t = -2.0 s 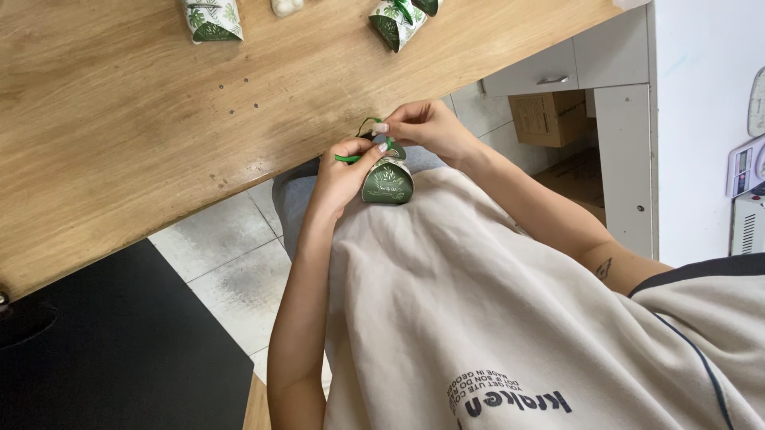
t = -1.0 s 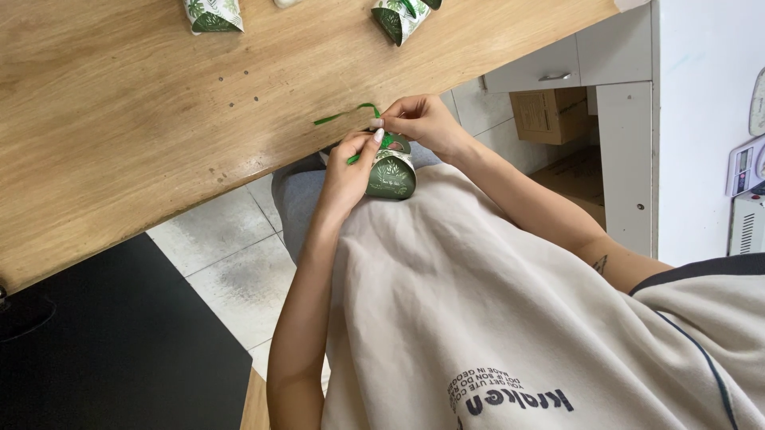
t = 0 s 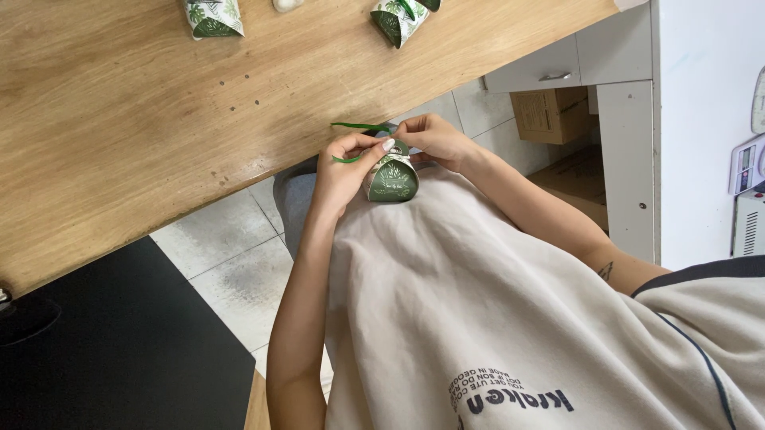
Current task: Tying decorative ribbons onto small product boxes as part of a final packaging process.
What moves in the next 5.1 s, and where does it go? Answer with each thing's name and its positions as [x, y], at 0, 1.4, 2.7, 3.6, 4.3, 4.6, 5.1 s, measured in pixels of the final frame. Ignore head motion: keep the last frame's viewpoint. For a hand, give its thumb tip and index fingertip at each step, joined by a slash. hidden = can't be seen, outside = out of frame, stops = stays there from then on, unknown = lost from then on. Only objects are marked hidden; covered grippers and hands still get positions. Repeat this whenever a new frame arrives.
green and white leaf-print gift box: [392, 174] [395, 185] [414, 170] [485, 205] [442, 147] [422, 126] [394, 101]
green satin ribbon: [385, 136] [382, 165] [349, 85] [465, 106] [409, 55] [394, 36] [377, 26]
left hand: [384, 144]/[385, 144] [379, 156]/[381, 159] [387, 104]/[386, 108] [453, 170]/[460, 141] [399, 122]/[401, 79] [387, 96]/[370, 19] [387, 74]/[376, 51]
right hand: [393, 137]/[396, 143] [429, 106]/[404, 140] [392, 125]/[372, 86] [454, 34]/[461, 43] outside/[417, 22] outside/[415, 5] outside

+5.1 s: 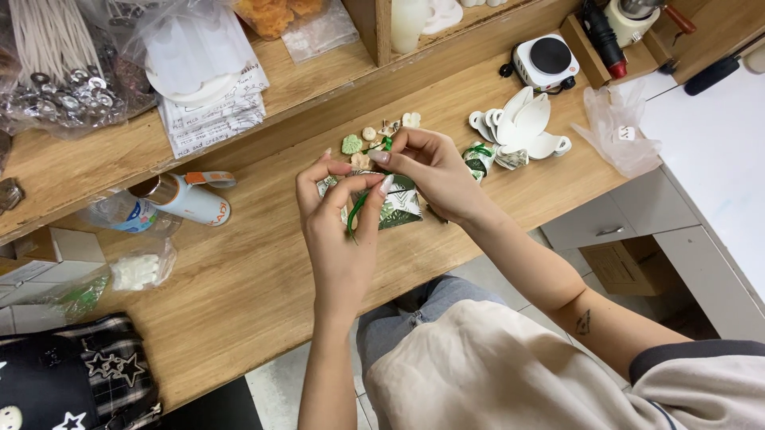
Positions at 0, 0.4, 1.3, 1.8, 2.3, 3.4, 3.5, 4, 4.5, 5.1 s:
green and white leaf-print gift box: [392, 201] [373, 188] [365, 185] [366, 185] [373, 189] [370, 202] [372, 201] [375, 204] [387, 232] [405, 232]
green satin ribbon: [382, 174] [346, 149] [341, 164] [340, 163] [355, 169] [359, 177] [362, 175] [371, 173] [388, 196] [398, 213]
left hand: [383, 188]/[379, 181] [348, 167]/[346, 162] [339, 163]/[338, 165] [343, 166]/[340, 167] [352, 171]/[348, 171] [341, 176]/[339, 177] [345, 177]/[342, 175] [351, 178]/[346, 175] [374, 204]/[373, 203] [391, 226]/[387, 217]
right hand: [384, 155]/[392, 163] [391, 193]/[388, 119] [460, 161]/[418, 117] [453, 169]/[398, 135] [433, 168]/[381, 138] [406, 168]/[391, 143] [399, 181]/[393, 162] [406, 168]/[406, 168] [420, 177]/[413, 165] [401, 183]/[389, 169]

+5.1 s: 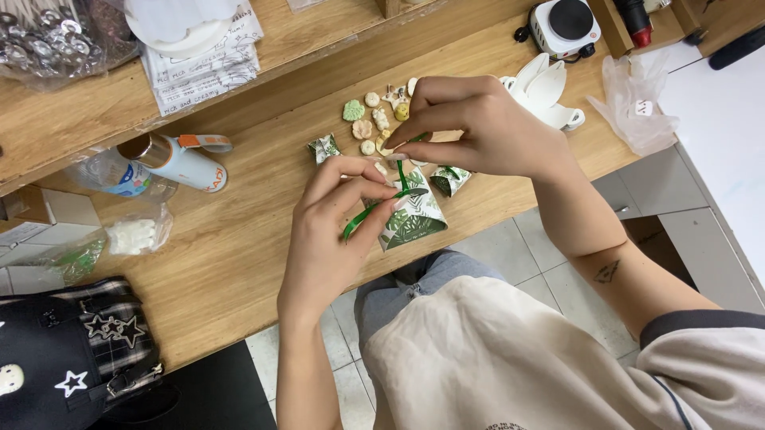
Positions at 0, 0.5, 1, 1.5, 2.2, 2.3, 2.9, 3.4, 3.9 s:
green and white leaf-print gift box: [409, 210] [408, 230] [398, 210] [403, 209] [386, 197] [386, 192] [385, 182] stops
green satin ribbon: [402, 190] [405, 210] [375, 186] [382, 186] [347, 194] [348, 190] [361, 161] [364, 151] [363, 159]
left hand: [394, 204]/[390, 194] [393, 223]/[392, 211] [371, 206]/[364, 196] [377, 198]/[367, 199] [362, 175]/[352, 176] [359, 172]/[348, 175] [361, 168]/[353, 168] stops
right hand: [406, 158]/[394, 142] [431, 157]/[422, 149] [433, 157]/[432, 137] [438, 166]/[435, 155] [471, 176]/[446, 125] [486, 182]/[442, 138] [488, 192]/[433, 148] [480, 188]/[424, 150] [480, 183]/[425, 147]

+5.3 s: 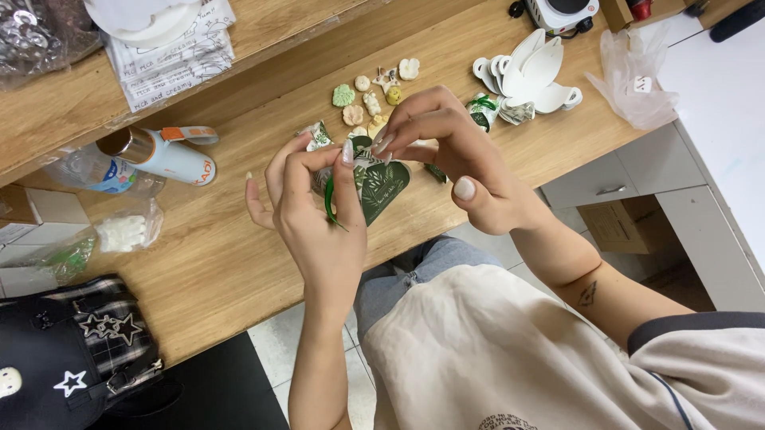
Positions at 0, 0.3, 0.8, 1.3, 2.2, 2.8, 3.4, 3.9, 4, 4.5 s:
green satin ribbon: [335, 182] [338, 181] [343, 161] [346, 167] [339, 185] [350, 186] [343, 187] [347, 188] [346, 189] [340, 197]
left hand: [348, 162]/[341, 160] [350, 162]/[342, 164] [356, 158]/[351, 159] [358, 163]/[353, 164] [351, 162]/[342, 162] [364, 165]/[343, 141] [356, 163]/[349, 162] [362, 167]/[352, 164] [362, 167]/[342, 148] [357, 170]/[347, 164]
right hand: [461, 185]/[401, 149] [468, 184]/[398, 145] [470, 178]/[388, 138] [467, 148]/[391, 122] [464, 179]/[389, 148] [455, 148]/[385, 130] [478, 160]/[402, 142] [453, 153]/[389, 126] [449, 159]/[388, 127] [467, 118]/[399, 131]

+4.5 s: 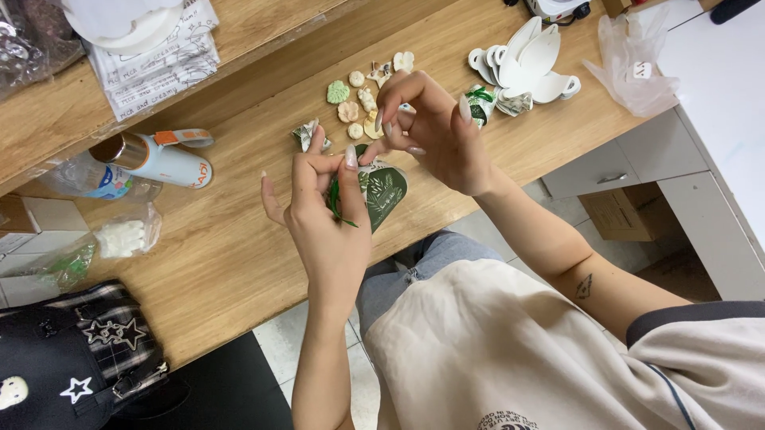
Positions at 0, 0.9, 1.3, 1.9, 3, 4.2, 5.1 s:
green and white leaf-print gift box: [379, 190] [362, 201] [365, 201] [390, 243] [429, 278] [422, 273] [419, 265]
green satin ribbon: [335, 193] [363, 182] [366, 178] [394, 198] [423, 240] [406, 248] [399, 242]
left hand: [351, 165]/[341, 160] [339, 180]/[331, 182] [342, 180]/[335, 180] [368, 210]/[365, 220] [416, 254]/[414, 260] [403, 254]/[390, 251] [403, 249]/[388, 250]
right hand: [462, 110]/[393, 125] [510, 67]/[472, 82] [388, 217]/[394, 173] [479, 131]/[474, 164] [411, 210]/[401, 201] [407, 240]/[390, 225] [450, 217]/[420, 234]

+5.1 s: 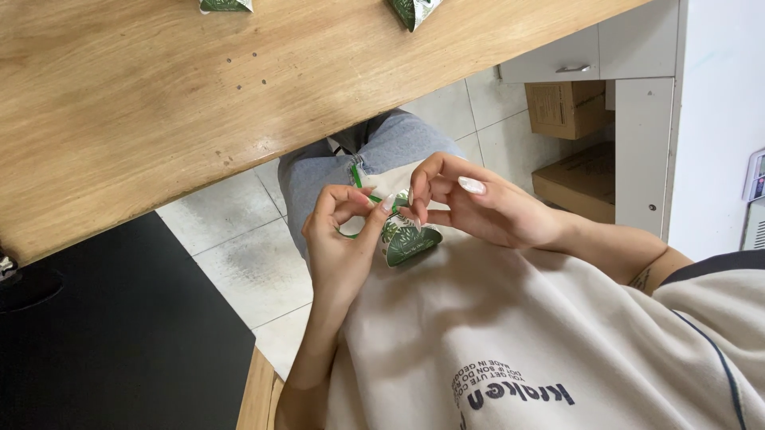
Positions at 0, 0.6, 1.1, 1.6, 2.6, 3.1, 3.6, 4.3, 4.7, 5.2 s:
green satin ribbon: [385, 201] [382, 200] [392, 212] [389, 197] [396, 186] [393, 181] [393, 177] [382, 191] [391, 190] [397, 184]
left hand: [385, 202]/[364, 202] [388, 204]/[365, 203] [387, 204]/[363, 203] [381, 203]/[376, 197] [380, 204]/[382, 192] [384, 204]/[389, 192] [383, 203]/[390, 188] [386, 208]/[384, 200] [388, 206]/[388, 197] [388, 203]/[392, 191]
right hand: [475, 188]/[418, 196] [473, 197]/[422, 198] [466, 171]/[415, 189] [431, 139]/[417, 146] [409, 152]/[407, 159] [390, 159]/[392, 158] [428, 171]/[399, 149] [403, 203]/[370, 184] [385, 190]/[377, 185] [393, 175]/[396, 170]

